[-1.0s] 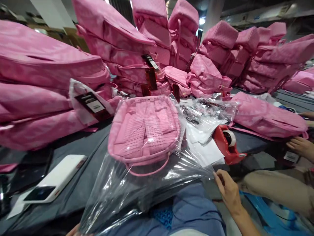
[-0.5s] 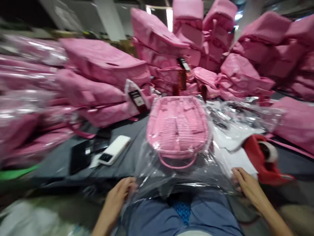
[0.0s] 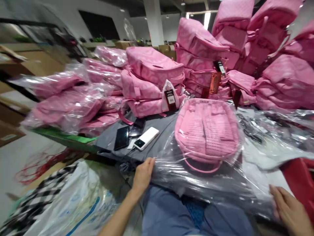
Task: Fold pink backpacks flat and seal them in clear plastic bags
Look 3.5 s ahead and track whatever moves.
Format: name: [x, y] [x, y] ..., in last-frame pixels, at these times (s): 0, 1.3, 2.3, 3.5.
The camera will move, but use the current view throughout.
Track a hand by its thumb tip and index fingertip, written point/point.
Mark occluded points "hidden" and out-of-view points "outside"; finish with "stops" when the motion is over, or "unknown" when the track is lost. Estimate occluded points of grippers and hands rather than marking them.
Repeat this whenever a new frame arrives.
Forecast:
clear plastic bag: [206, 154] [205, 142] [209, 137] [208, 138]
left hand: [158, 160]/[155, 169] [177, 157]/[173, 147] [200, 151]/[190, 157] [202, 153]/[187, 155]

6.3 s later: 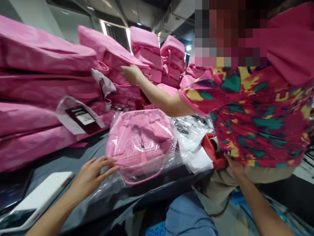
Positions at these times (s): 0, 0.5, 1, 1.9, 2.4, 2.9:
clear plastic bag: [140, 148] [139, 148] [140, 149] [133, 147] [136, 148] [139, 145]
strip of clear tape: hidden [227, 168] [225, 172] [102, 166] [112, 155] [117, 155]

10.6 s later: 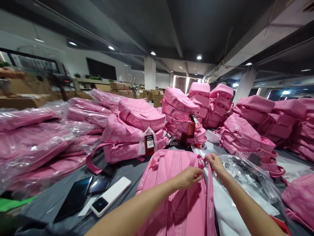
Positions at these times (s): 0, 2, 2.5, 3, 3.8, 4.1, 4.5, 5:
pink backpack: [177, 193] [172, 221] [177, 219] [178, 206] [178, 204] [178, 204] [181, 205] [178, 209]
left hand: [202, 177]/[201, 178] [196, 188]/[196, 172] [198, 191]/[198, 183] [199, 181]/[201, 178] [204, 167]/[205, 169] unknown
right hand: [204, 152]/[207, 160] outside [228, 225]/outside [201, 155]/[205, 158] [206, 171]/[214, 172] [212, 178]/[217, 177] [208, 163]/[212, 166] [187, 154]/[190, 151]

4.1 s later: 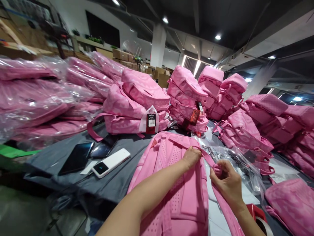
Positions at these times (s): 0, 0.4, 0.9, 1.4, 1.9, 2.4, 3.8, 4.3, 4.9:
pink backpack: [174, 184] [176, 185] [172, 187] [172, 170] [170, 191] [171, 193] [164, 180] [167, 168] [168, 164]
right hand: [211, 168]/[216, 168] [211, 153]/[213, 157] [188, 141]/[191, 139] [184, 145]/[186, 139] [185, 160]/[186, 153] [182, 152]/[185, 151] [162, 180]/[160, 175] [171, 170]/[168, 169] [149, 195]/[150, 196]

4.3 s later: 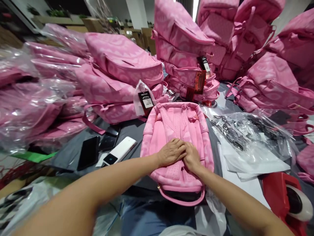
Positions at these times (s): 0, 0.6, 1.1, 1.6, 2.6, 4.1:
pink backpack: [178, 146] [178, 142] [179, 152] [182, 167] [175, 156] [173, 178]
left hand: [185, 153]/[185, 151] [176, 138]/[182, 136] [184, 166]/[184, 153] [185, 154]/[184, 140] [185, 153]/[184, 138] unknown
right hand: [181, 148]/[179, 147] [164, 174]/[165, 173] [179, 144]/[177, 136] [187, 157]/[181, 150] unknown

